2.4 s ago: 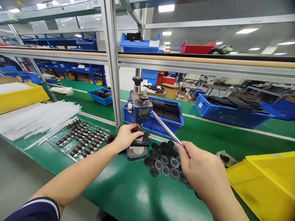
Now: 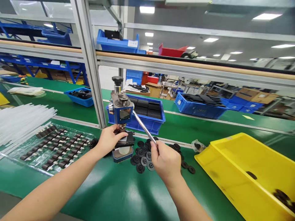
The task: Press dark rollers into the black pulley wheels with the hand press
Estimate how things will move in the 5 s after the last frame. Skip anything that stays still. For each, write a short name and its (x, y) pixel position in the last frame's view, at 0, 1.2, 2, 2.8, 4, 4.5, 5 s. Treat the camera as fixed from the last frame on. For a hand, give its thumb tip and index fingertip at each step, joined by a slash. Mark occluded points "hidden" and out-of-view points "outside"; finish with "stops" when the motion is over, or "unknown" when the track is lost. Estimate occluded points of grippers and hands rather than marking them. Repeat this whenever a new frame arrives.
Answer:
steel press lever with red knob: (147, 131) (148, 96) stops
black pulley wheel with fitted roller: (121, 130) (124, 184) (128, 185) (132, 188) (130, 173) (134, 185) (132, 190)
left hand: (128, 133)/(125, 131) (124, 177)/(128, 178) (124, 177)/(128, 176) (128, 182)/(130, 181) (125, 173)/(125, 178) (130, 187)/(129, 186) (129, 196)/(130, 187)
right hand: (154, 144)/(155, 146) (128, 192)/(128, 177) (133, 195)/(131, 179) (141, 190)/(136, 180) (142, 188)/(144, 194) (136, 193)/(139, 171) (132, 198)/(136, 175)

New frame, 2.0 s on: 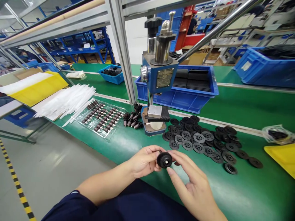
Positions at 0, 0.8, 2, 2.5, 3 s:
black pulley wheel with fitted roller: (165, 160) (169, 164) (166, 149) (171, 161) (168, 165)
left hand: (160, 152)/(164, 152) (164, 157)/(166, 157) (160, 149)/(160, 153) (168, 162)/(165, 160) (166, 170)/(166, 162)
right hand: (171, 170)/(169, 156) (181, 168)/(175, 158) (181, 167)/(183, 173) (174, 169)/(176, 150) (169, 172)/(171, 152)

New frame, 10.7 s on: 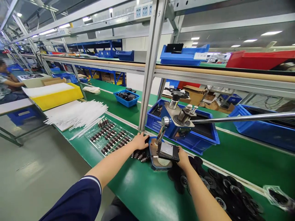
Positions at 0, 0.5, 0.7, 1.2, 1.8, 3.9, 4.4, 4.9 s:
black pulley wheel with fitted roller: (194, 184) (211, 218) outside outside outside hidden hidden (152, 201)
left hand: (148, 145)/(149, 136) (145, 154)/(147, 152) (170, 203)/(174, 196) outside outside unknown
right hand: (171, 147)/(174, 147) outside/(222, 208) outside/(209, 218) outside outside (147, 144)/(146, 144) unknown

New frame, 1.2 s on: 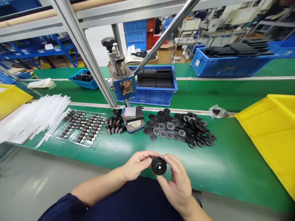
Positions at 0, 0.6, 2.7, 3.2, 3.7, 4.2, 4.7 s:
black pulley wheel with fitted roller: (159, 166) (159, 165) hidden hidden (131, 155) (131, 156) (130, 150)
right hand: (162, 170)/(165, 158) (163, 169)/(165, 157) (110, 114)/(110, 114) unknown

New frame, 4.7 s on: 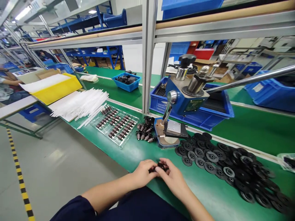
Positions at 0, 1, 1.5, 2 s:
bunch of black pulley and roller assemblies: (147, 131) (147, 149) (149, 158) (206, 201)
left hand: (159, 174)/(158, 171) (142, 160)/(149, 140) (143, 164)/(153, 148) (209, 214)/(207, 178)
right hand: (159, 167)/(158, 162) (150, 163)/(146, 149) (147, 170)/(150, 155) (203, 212)/(201, 190)

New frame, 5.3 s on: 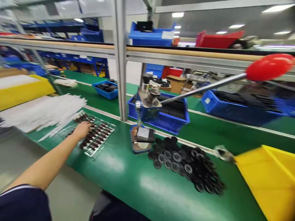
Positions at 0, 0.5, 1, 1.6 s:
dark roller with white end: hidden (88, 127) (89, 128) (159, 192)
black pulley wheel: hidden hidden (177, 168) (163, 185)
left hand: (94, 129)/(95, 127) (90, 129)/(87, 131) (98, 129)/(95, 132) (162, 202)/(161, 198)

